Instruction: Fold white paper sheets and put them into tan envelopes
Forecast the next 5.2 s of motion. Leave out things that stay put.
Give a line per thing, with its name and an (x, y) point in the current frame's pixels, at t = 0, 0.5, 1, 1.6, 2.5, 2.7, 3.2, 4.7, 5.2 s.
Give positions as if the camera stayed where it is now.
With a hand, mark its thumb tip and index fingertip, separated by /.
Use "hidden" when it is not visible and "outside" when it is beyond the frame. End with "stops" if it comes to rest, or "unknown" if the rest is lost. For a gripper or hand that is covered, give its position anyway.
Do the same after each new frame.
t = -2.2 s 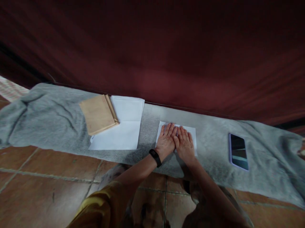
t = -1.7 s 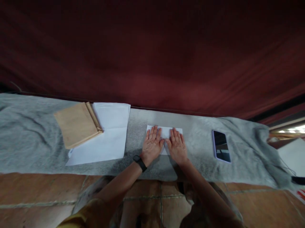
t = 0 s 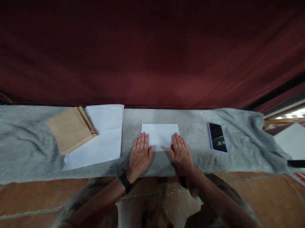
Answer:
left hand: (151, 148)/(148, 136) (156, 142)/(155, 130) (156, 137)/(157, 126) (158, 136)/(150, 126) (157, 137)/(149, 127) (153, 138)/(146, 127) (163, 147)/(161, 135) (153, 134)/(149, 125) (144, 128)/(142, 121)
right hand: (168, 150)/(173, 137) (164, 142)/(167, 130) (158, 136)/(159, 127) (168, 137)/(173, 126) (162, 146)/(164, 133) (165, 145)/(168, 133) (166, 145)/(169, 133) (164, 134)/(169, 125) (152, 149)/(157, 134)

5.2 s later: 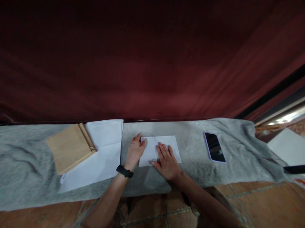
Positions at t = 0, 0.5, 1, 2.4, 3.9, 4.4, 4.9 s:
folded white paper sheet: (159, 150) (160, 149) (177, 130) (160, 150) stops
right hand: (152, 163)/(156, 147) (150, 167)/(154, 148) (178, 139)/(173, 132) (172, 149)/(171, 142) (163, 149)/(165, 139) (169, 147)/(174, 138) (160, 148)/(160, 139)

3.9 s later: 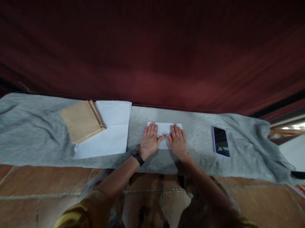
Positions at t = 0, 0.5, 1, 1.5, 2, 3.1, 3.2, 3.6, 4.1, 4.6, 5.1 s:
left hand: (162, 137)/(157, 126) (156, 132)/(151, 122) (165, 138)/(167, 128) (168, 139)/(168, 128) (168, 139)/(169, 129) (165, 136)/(162, 126) (165, 136)/(163, 126) (164, 136)/(164, 127) (162, 135)/(160, 125) (156, 132)/(152, 123) (156, 132)/(152, 123)
right hand: (168, 136)/(172, 126) (174, 134)/(180, 127) (166, 134)/(166, 126) (166, 135)/(167, 127) (168, 134)/(168, 126) (171, 135)/(175, 127) (172, 135)/(176, 127) (166, 137)/(166, 128) (169, 137)/(171, 127) (174, 136)/(178, 128) (183, 135)/(183, 132)

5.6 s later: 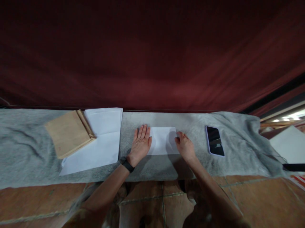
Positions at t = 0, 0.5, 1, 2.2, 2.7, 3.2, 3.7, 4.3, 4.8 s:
left hand: (150, 138)/(150, 129) (157, 141)/(158, 131) (155, 140)/(155, 130) (157, 143)/(159, 132) (160, 143)/(160, 133) (157, 141)/(154, 131) (157, 140)/(157, 130) (154, 138)/(152, 129) (154, 140)/(149, 129)
right hand: (177, 138)/(177, 134) (159, 140)/(159, 131) (161, 140)/(162, 131) (161, 141)/(160, 132) (164, 141)/(164, 132) (167, 140)/(170, 131) (161, 139)/(161, 130) (161, 139)/(163, 130) (166, 140)/(169, 130)

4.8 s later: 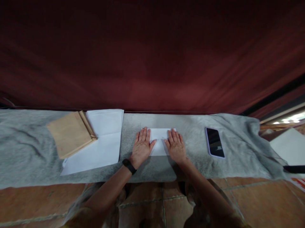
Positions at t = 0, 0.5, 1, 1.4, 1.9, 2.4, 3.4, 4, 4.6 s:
folded white paper sheet: (159, 142) (160, 142) (159, 143) (159, 143) (159, 142) (159, 143) (160, 142) (157, 127) (157, 136)
left hand: (154, 141)/(149, 130) (156, 143)/(154, 134) (154, 145)/(159, 137) (157, 147)/(160, 139) (156, 148)/(160, 140) (157, 144)/(158, 134) (154, 141)/(152, 131) (142, 127)/(152, 127) (148, 131)/(155, 132)
right hand: (166, 141)/(169, 132) (169, 142)/(173, 133) (162, 149)/(163, 139) (163, 148)/(163, 139) (162, 143)/(161, 137) (162, 142)/(163, 133) (172, 136)/(173, 138) (162, 139)/(162, 140) (163, 132)/(162, 132)

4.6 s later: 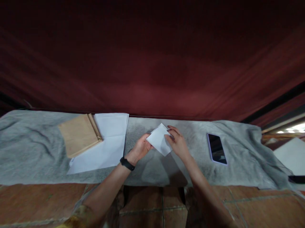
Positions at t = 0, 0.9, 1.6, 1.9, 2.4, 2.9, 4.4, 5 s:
folded white paper sheet: (160, 139) (163, 141) (161, 150) stops
left hand: (152, 134)/(159, 136) (158, 144)/(158, 142) (155, 145)/(155, 144) (152, 143)/(156, 139) (158, 152)/(155, 140) (157, 154)/(150, 140) (157, 157)/(153, 144) (158, 158)/(154, 144)
right hand: (167, 135)/(165, 135) (171, 137)/(170, 137) (173, 138)/(172, 136) (156, 150)/(155, 141) (161, 151)/(159, 141) (166, 151)/(169, 140) (165, 155)/(168, 142) (167, 144)/(163, 137)

